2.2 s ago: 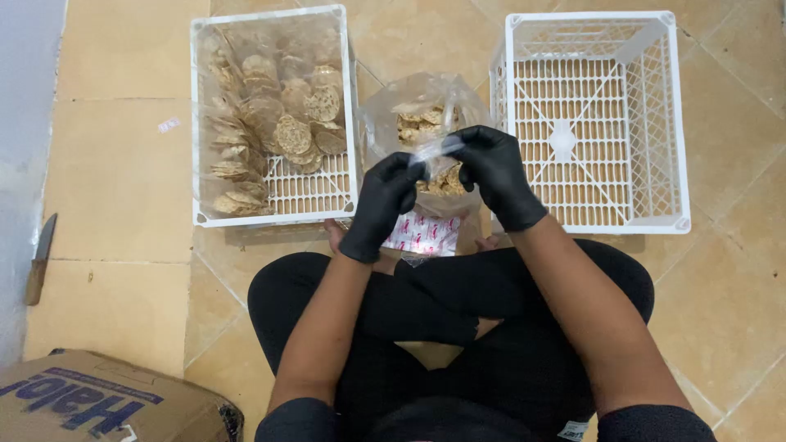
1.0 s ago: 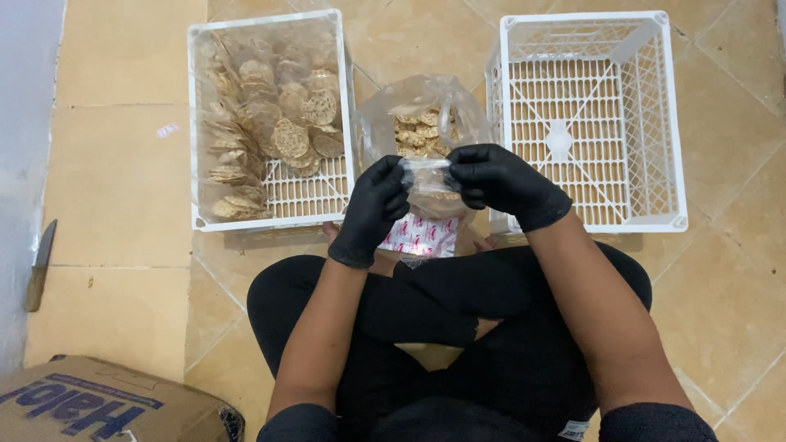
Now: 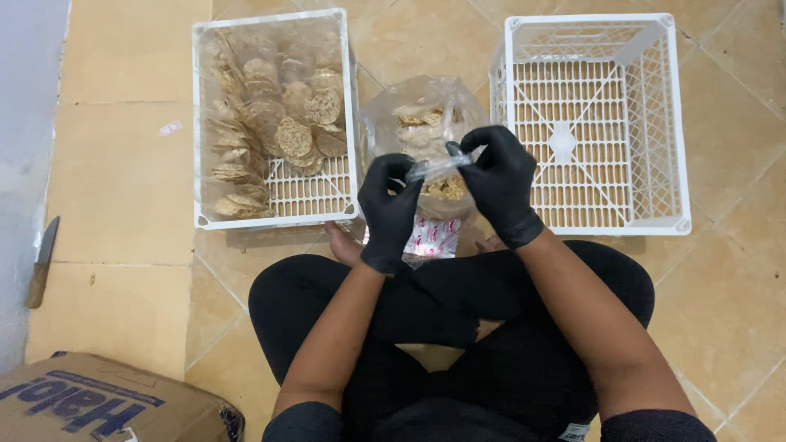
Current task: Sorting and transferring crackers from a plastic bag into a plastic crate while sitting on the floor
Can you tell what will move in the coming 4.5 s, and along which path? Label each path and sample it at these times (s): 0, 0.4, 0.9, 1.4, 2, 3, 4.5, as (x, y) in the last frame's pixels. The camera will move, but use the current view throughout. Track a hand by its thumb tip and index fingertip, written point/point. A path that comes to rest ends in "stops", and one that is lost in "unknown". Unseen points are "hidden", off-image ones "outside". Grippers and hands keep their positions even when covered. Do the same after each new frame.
small clear plastic bag: (437, 165) (435, 179) (434, 171) (436, 170) (447, 186) (408, 153) (408, 156)
left hand: (423, 165)/(410, 168) (410, 164)/(410, 165) (412, 165)/(407, 170) (410, 171)/(407, 181) (435, 181)/(435, 176) (385, 153)/(387, 147) (412, 153)/(404, 156)
right hand: (455, 149)/(463, 146) (459, 175)/(455, 172) (446, 166)/(461, 164) (466, 156)/(471, 158) (451, 160)/(457, 150) (432, 159)/(437, 149) (446, 134)/(441, 134)

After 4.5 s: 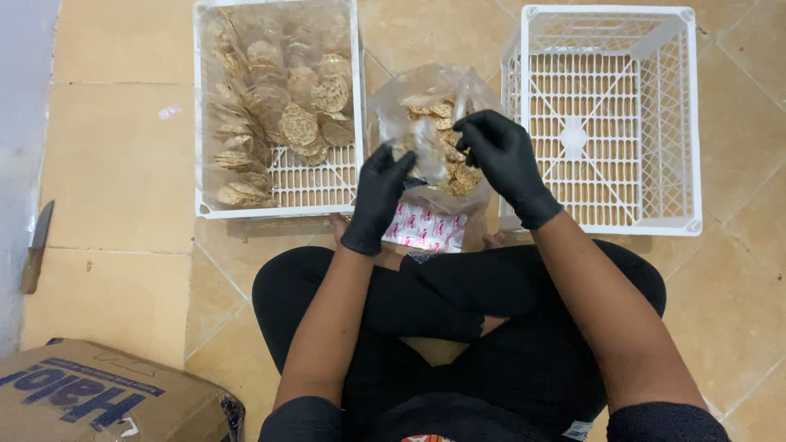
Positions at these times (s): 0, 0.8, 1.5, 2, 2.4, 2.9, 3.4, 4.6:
small clear plastic bag: (420, 150) (391, 129) (395, 130) (404, 136) (418, 151) (422, 152) (428, 158) (408, 137)
round cracker with white patches: hidden hidden hidden hidden (454, 149) (471, 132) (461, 145) (412, 128)
left hand: (424, 146)/(416, 150) (384, 130)/(377, 119) (389, 130)/(384, 117) (399, 135)/(394, 125) (414, 151)/(407, 137) (421, 152)/(414, 136) (429, 157)/(423, 139) (401, 139)/(392, 121)
right hand: (460, 127)/(455, 128) (444, 135)/(449, 106) (435, 107)/(431, 112) (453, 164)/(446, 145) (473, 151)/(474, 139) (487, 134)/(493, 117) (473, 147)/(478, 136) (455, 152)/(450, 140)

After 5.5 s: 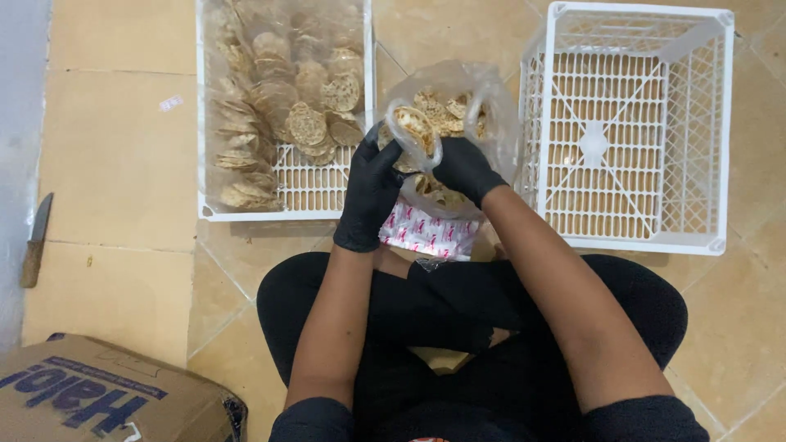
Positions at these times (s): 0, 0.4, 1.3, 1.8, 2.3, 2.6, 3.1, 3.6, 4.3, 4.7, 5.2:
small clear plastic bag: (410, 136) (411, 133) (417, 134) (418, 135) (448, 171) (447, 175) (447, 175) (427, 159) (428, 151) (428, 154) (433, 160)
jagged tan cracker: hidden hidden hidden hidden (522, 145) (504, 164) (478, 174) (439, 149) hidden hidden hidden
left hand: (402, 138)/(392, 118) (405, 132)/(398, 112) (423, 155)/(412, 121) (410, 137)/(403, 117) (441, 173)/(433, 148) (441, 181)/(433, 161) (446, 182)/(439, 153) (427, 162)/(421, 138) (431, 155)/(424, 132) (429, 156)/(421, 131) (433, 165)/(427, 136)
right hand: (431, 170)/(431, 160) (417, 184)/(427, 161) (426, 166)/(434, 156) (451, 158)/(456, 154) (539, 151)/(548, 139) (518, 174)/(531, 168) (490, 182)/(499, 176) (512, 141)/(505, 133) (471, 179)/(474, 167) (477, 165)/(482, 151) (513, 131)/(519, 122)

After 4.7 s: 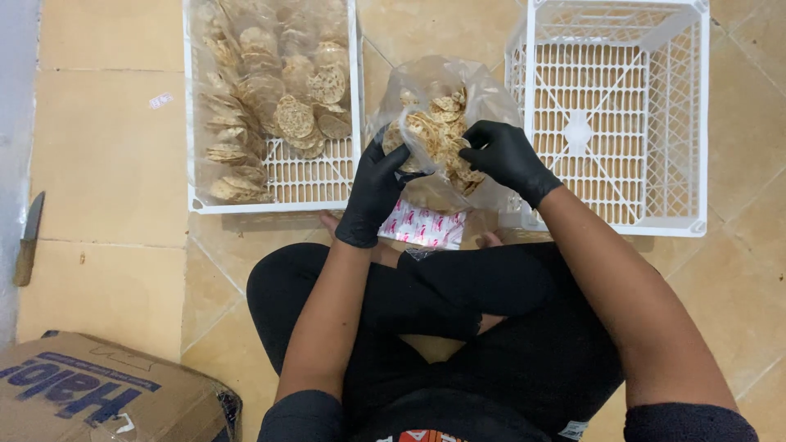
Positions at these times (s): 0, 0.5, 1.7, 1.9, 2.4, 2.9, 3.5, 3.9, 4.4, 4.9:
small clear plastic bag: (410, 142) (416, 149) (422, 158) (420, 157) (423, 158) (420, 156) (418, 161) (418, 151) (419, 152) (431, 162)
round tan cracker: hidden (483, 126) (455, 153) (455, 153) (460, 149) (451, 154) (443, 161) (472, 147) (460, 154) (456, 160)
left hand: (411, 145)/(403, 120) (416, 154)/(410, 126) (434, 171)/(419, 130) (432, 169)/(422, 131) (433, 169)/(424, 133) (431, 166)/(419, 131) (428, 168)/(417, 137) (425, 164)/(415, 133) (419, 163)/(410, 132) (435, 173)/(430, 140)
right hand: (461, 155)/(466, 141) (493, 118)/(498, 109) (460, 160)/(475, 159) (464, 162)/(479, 161) (467, 148)/(470, 143) (459, 150)/(466, 141) (445, 166)/(454, 153) (477, 144)/(482, 135) (475, 157)/(459, 143) (469, 154)/(470, 146)

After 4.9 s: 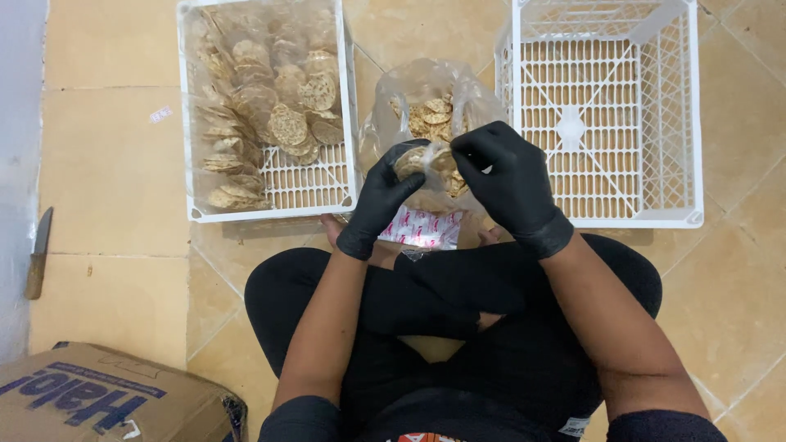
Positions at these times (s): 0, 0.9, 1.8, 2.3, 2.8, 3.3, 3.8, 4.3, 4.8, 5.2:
small clear plastic bag: (421, 163) (428, 190) (428, 177) (427, 169) (384, 135) (380, 134) (375, 134) (379, 134) (405, 141) (406, 150)
round tan cracker: (443, 161) (434, 188) hidden hidden hidden hidden hidden hidden hidden hidden
large round tan cracker: hidden hidden hidden hidden hidden hidden hidden hidden (445, 113) (464, 130)
left hand: (426, 174)/(419, 142) (420, 185)/(429, 162) (427, 186)/(421, 160) (425, 175)/(416, 145) (372, 144)/(366, 123) (353, 141)/(351, 122) (360, 139)/(357, 112) (362, 135)/(362, 114) (391, 145)/(385, 120) (404, 150)/(392, 128)
right hand: (456, 154)/(456, 146) (437, 169)/(441, 164) (435, 189)/(436, 161) (441, 165)/(455, 152) (463, 111)/(465, 106) (392, 182)/(392, 160) (457, 113)/(449, 62) (440, 115)/(439, 116) (464, 107)/(466, 98) (474, 145)/(488, 126)

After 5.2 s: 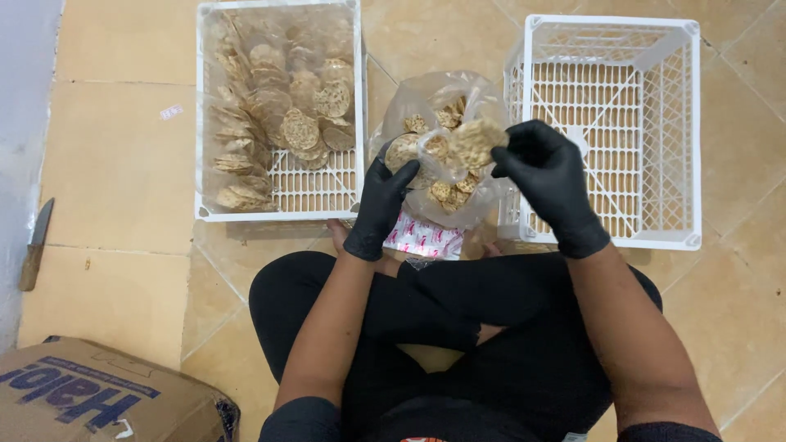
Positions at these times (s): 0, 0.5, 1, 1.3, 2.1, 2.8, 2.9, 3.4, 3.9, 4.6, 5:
small clear plastic bag: (416, 158) (422, 164) (421, 171) (420, 169) (427, 183) (441, 192) (433, 183) (428, 170) (429, 178) (441, 196) (424, 171)
large round tan cracker: (476, 142) (484, 149) (457, 159) (448, 163) (452, 187) (460, 205) (450, 189) (448, 170) (448, 183) (458, 205) (443, 175)
left hand: (415, 159)/(404, 137) (416, 161)/(409, 140) (415, 161)/(411, 146) (415, 161)/(407, 141) (436, 192)/(428, 158) (442, 187)/(437, 163) (432, 179)/(428, 158) (426, 170)/(414, 146) (436, 179)/(424, 153) (442, 194)/(441, 172) (422, 170)/(416, 152)
right hand: (486, 157)/(500, 140) (497, 143)/(504, 135) (465, 167)/(454, 177) (453, 187)/(442, 182) (457, 192)/(456, 160) (449, 187)/(465, 181) (454, 189)/(460, 174) (452, 172)/(462, 162) (453, 179)/(458, 135) (456, 190)/(467, 179) (456, 179)/(458, 154)

